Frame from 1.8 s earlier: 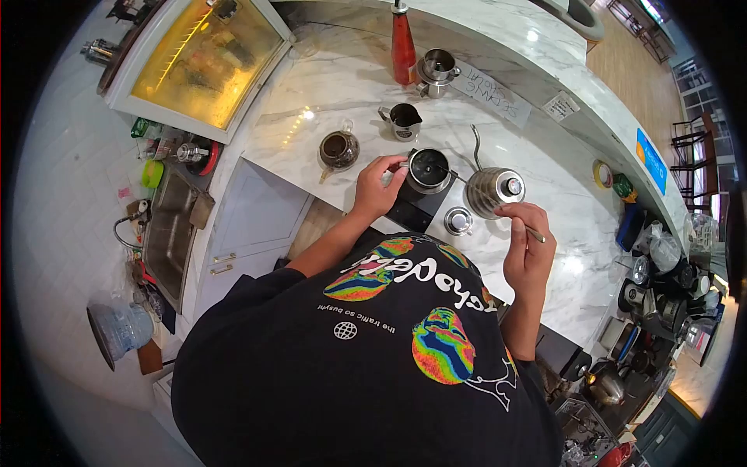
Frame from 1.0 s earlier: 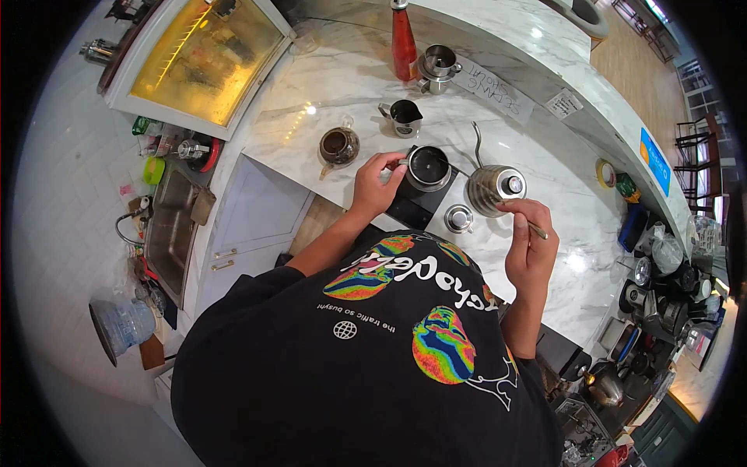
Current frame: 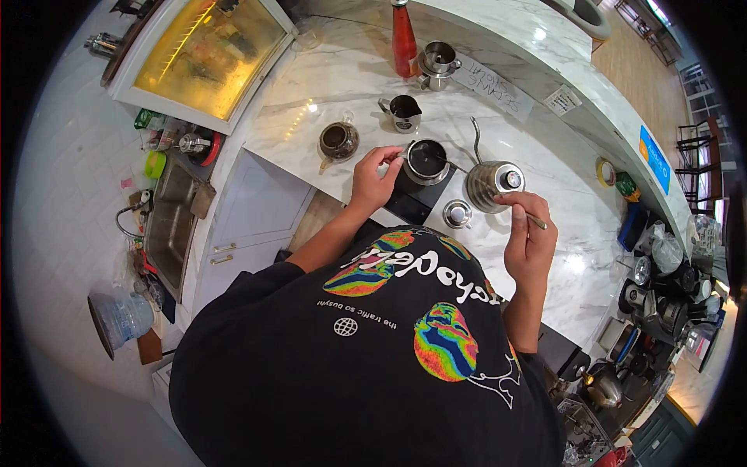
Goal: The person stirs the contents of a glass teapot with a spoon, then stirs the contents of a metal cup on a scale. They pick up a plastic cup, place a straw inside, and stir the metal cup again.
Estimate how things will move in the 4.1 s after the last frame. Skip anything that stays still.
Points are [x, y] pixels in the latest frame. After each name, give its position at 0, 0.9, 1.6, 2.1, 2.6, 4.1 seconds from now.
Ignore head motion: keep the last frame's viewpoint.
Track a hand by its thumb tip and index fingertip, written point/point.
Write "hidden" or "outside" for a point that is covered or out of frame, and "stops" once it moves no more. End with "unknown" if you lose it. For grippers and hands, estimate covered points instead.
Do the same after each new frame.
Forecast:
long twisted metal bar spoon: [481, 184] [482, 185] [475, 184] [475, 183] [476, 184] [480, 133]
left hand: [399, 160]/[398, 150] [398, 154]/[398, 142] [394, 150]/[395, 142] [395, 149]/[396, 143] [395, 151]/[395, 145] [358, 154]/[360, 142]
right hand: [513, 203]/[503, 199] [514, 206]/[504, 202] [503, 204]/[491, 200] [504, 201]/[492, 199] [504, 203]/[494, 200] [554, 161]/[535, 153]

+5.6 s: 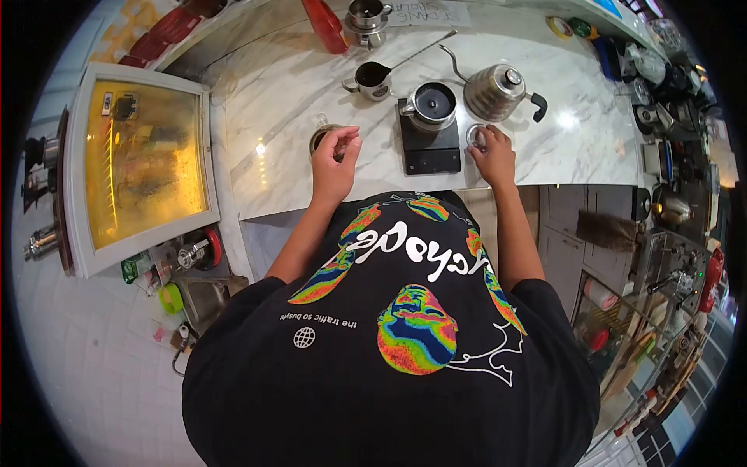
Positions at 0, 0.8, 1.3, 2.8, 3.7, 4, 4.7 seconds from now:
round metal filter lid: [477, 137] [481, 176] [489, 129] [432, 101] stops
left hand: [357, 140]/[356, 131] [392, 157]/[391, 146] [377, 144]/[375, 133] [399, 143]/[398, 130] [553, 183]/[550, 175] [565, 162]/[562, 152] [582, 126]/[576, 119]
right hand: [469, 148]/[478, 129] [482, 192]/[484, 170] [491, 138]/[488, 115] [496, 163]/[494, 134] [590, 190]/[590, 175] [595, 177]/[595, 162] [641, 104]/[654, 99]

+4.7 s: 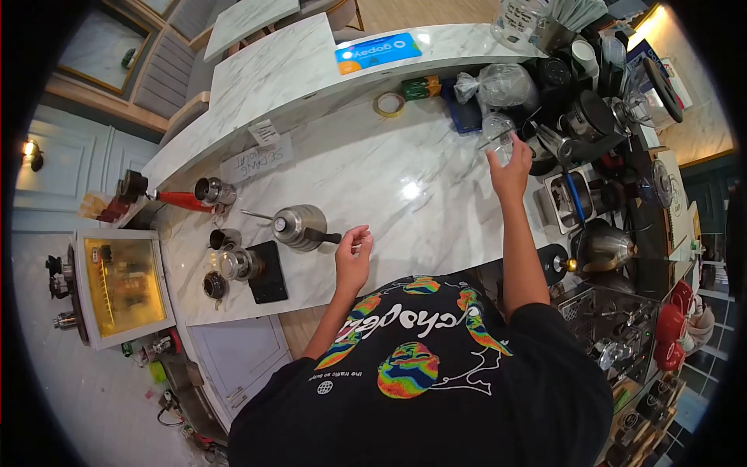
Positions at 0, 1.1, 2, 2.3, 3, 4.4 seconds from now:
clear plastic cup: [498, 147] [414, 179] [259, 343] [243, 370] [216, 378] [161, 296]
clear plastic cup lid: [503, 138] [418, 174] [247, 344] [233, 372] [207, 378] [147, 287]
black bent straw: [519, 124] [427, 149] [254, 305] [233, 337] [201, 349] [152, 273]
left hand: [368, 237]/[366, 228] [380, 241]/[370, 233] [271, 339]/[270, 328] [257, 360]/[256, 351] [236, 372]/[233, 364] [179, 307]/[168, 287]
right hand: [488, 151]/[510, 132] [410, 203]/[408, 169] [276, 346]/[250, 327] [261, 376]/[235, 359] [228, 384]/[208, 366] [152, 294]/[148, 281]

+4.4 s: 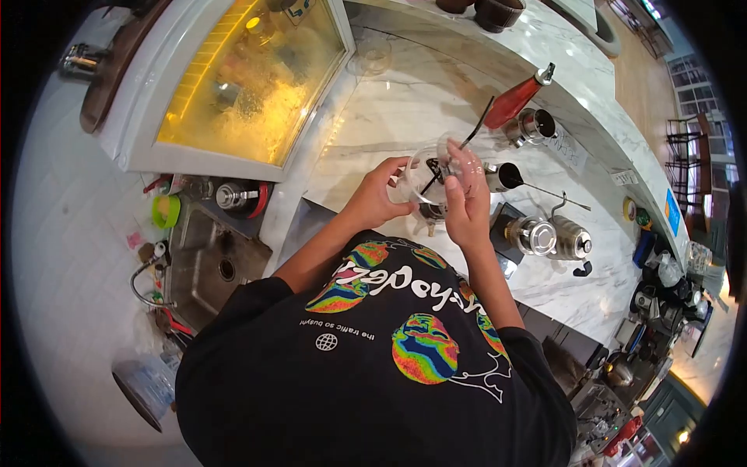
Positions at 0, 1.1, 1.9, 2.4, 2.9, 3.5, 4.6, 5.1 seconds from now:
round metal filter lid: [540, 238] [540, 238] [540, 238] [540, 238] [540, 238] [537, 238] [544, 232] [544, 266]
clear plastic cup: [420, 179] [384, 146] [386, 128] [393, 104] [385, 103] stops
clear plastic cup lid: [458, 165] [461, 134] [426, 97] stops
black bent straw: [462, 145] [451, 138] [463, 117] [453, 117] stops
left hand: [415, 208]/[413, 163] [382, 167]/[374, 135] [387, 148]/[375, 118] [396, 127]/[383, 93] [375, 178]/[366, 142] [395, 204]/[389, 182] [406, 210]/[396, 193] [406, 208]/[395, 192]
right hand: [445, 178]/[448, 148] [454, 129]/[457, 122] [449, 113]/[461, 105] [451, 126]/[458, 118] [459, 180]/[483, 164] [532, 246]/[554, 229] [543, 253]/[559, 229] [540, 277]/[553, 261]

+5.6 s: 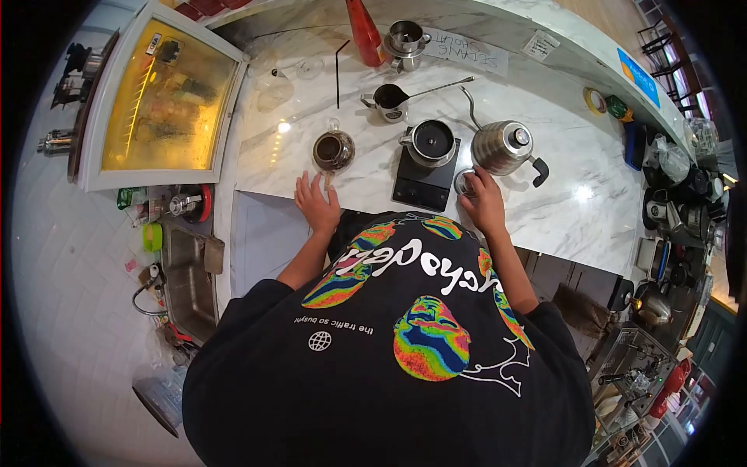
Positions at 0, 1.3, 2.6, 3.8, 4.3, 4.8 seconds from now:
long twisted metal bar spoon: [432, 90] [432, 90] [485, 127] [473, 166] [464, 173] [462, 178]
left hand: [330, 188]/[318, 174] [387, 176]/[387, 158] stops
right hand: [463, 198]/[468, 175] [467, 143]/[470, 126] [567, 166]/[549, 148] [513, 210]/[505, 197] [489, 226]/[485, 210] [482, 238]/[478, 220]

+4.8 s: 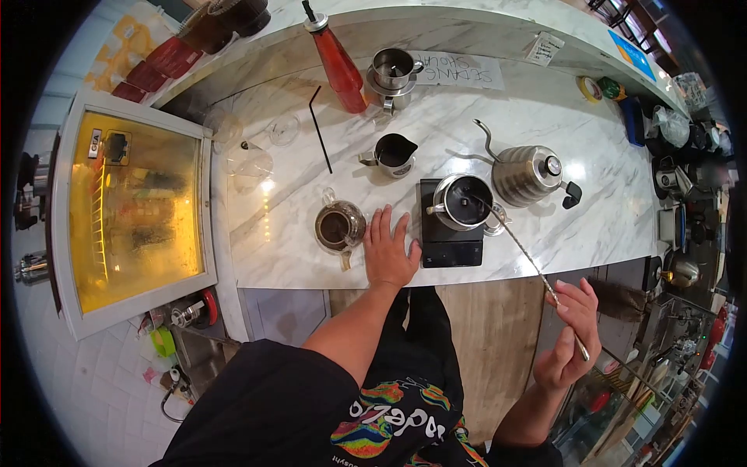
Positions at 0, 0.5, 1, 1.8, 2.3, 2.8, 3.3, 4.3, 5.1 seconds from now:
long twisted metal bar spoon: [524, 253] [516, 271] [517, 267] [519, 266] [528, 264] [517, 270] [505, 274] [511, 266] [530, 255]
right hand: [566, 327]/[559, 308] [552, 338]/[545, 319] [548, 332]/[544, 311] [550, 331]/[545, 313] [559, 330]/[555, 312] [538, 334]/[537, 319] [521, 337]/[521, 322] [532, 336]/[532, 316] [520, 245]/[519, 239]

